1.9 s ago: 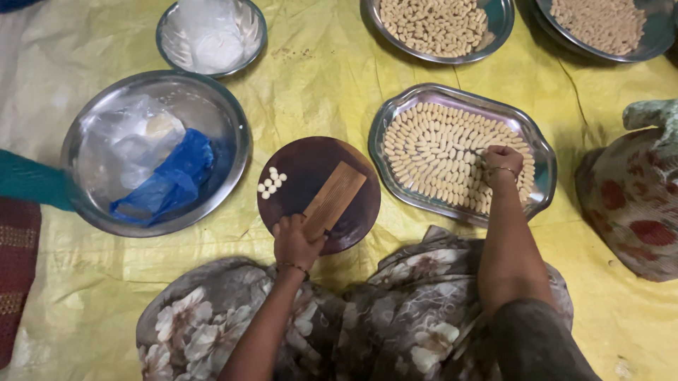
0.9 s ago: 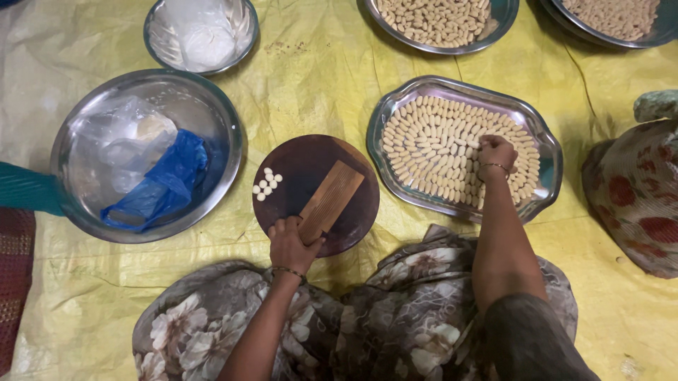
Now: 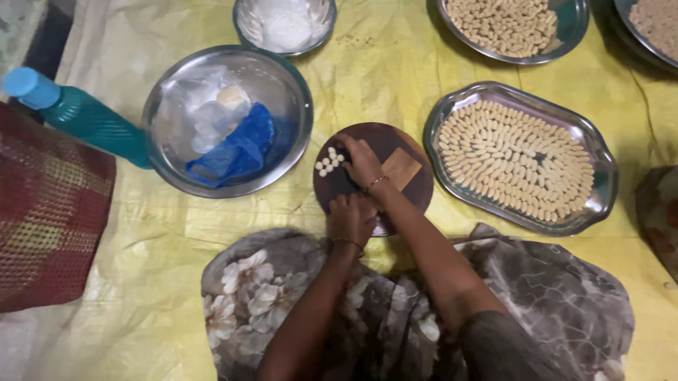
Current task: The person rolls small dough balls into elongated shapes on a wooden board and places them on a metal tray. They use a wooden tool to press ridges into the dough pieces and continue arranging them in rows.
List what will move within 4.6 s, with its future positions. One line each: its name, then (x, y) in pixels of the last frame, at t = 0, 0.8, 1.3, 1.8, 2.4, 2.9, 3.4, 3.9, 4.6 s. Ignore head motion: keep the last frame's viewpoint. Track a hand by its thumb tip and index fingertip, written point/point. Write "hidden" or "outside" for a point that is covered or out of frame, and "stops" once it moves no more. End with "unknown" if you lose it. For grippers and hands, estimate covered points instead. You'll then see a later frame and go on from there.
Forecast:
small dough piece: (341, 159) (378, 195) (378, 190) (386, 181) (394, 176) (399, 171) (546, 141) (542, 157) hidden
right hand: (345, 163)/(338, 137) (371, 201)/(383, 190) (377, 188)/(390, 175) (387, 178)/(399, 170) (406, 169)/(408, 168) (397, 172)/(401, 170) (532, 139)/(535, 138) (549, 152)/(554, 152) (565, 150)/(562, 147)

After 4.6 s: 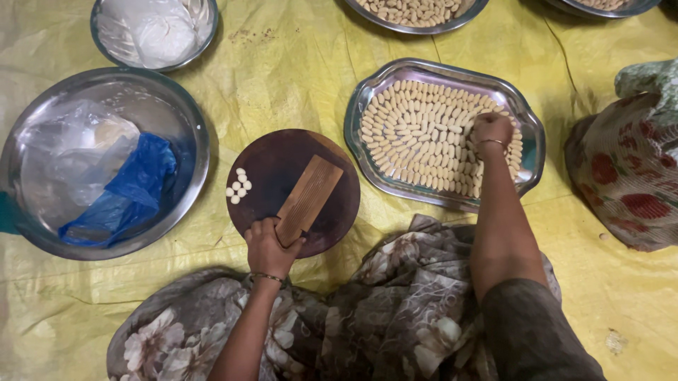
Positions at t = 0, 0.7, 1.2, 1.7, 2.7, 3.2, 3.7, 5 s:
ridged wooden paddle: (308, 199) (310, 199) (310, 198) (308, 200) (309, 197) (308, 203) (314, 201) (293, 195)
round dark wooden board: (293, 194) (293, 194) (293, 194) (293, 194) (293, 194) (294, 194) (303, 189) (277, 194)
left hand: (302, 242)/(279, 224) (303, 240)/(280, 222) (303, 241)/(279, 223) (302, 241)/(278, 223) (304, 237)/(281, 218) (304, 241)/(272, 224) (298, 251)/(265, 236) (285, 230)/(262, 208)
right hand: (484, 119)/(481, 116) (468, 125)/(469, 121) (473, 121)/(476, 122) (473, 123)/(475, 126) (458, 110)/(457, 114) (355, 187)/(358, 182) (347, 217)/(348, 204) (296, 158)/(299, 150)

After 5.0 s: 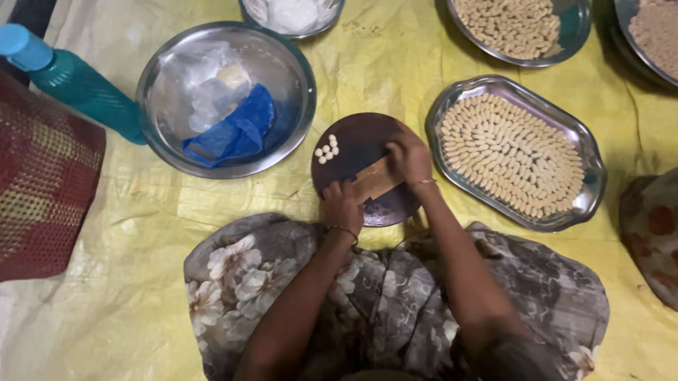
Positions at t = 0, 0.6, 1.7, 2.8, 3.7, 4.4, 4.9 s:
small dough piece: (332, 138) (341, 133) (387, 164) (385, 173) (396, 169) (463, 166) (452, 173)
right hand: (392, 145)/(395, 139) (343, 132)/(346, 127) (379, 163)/(386, 160) (385, 170)/(408, 162) (405, 158)/(409, 155) (463, 159)/(464, 160) (455, 168)/(461, 172)

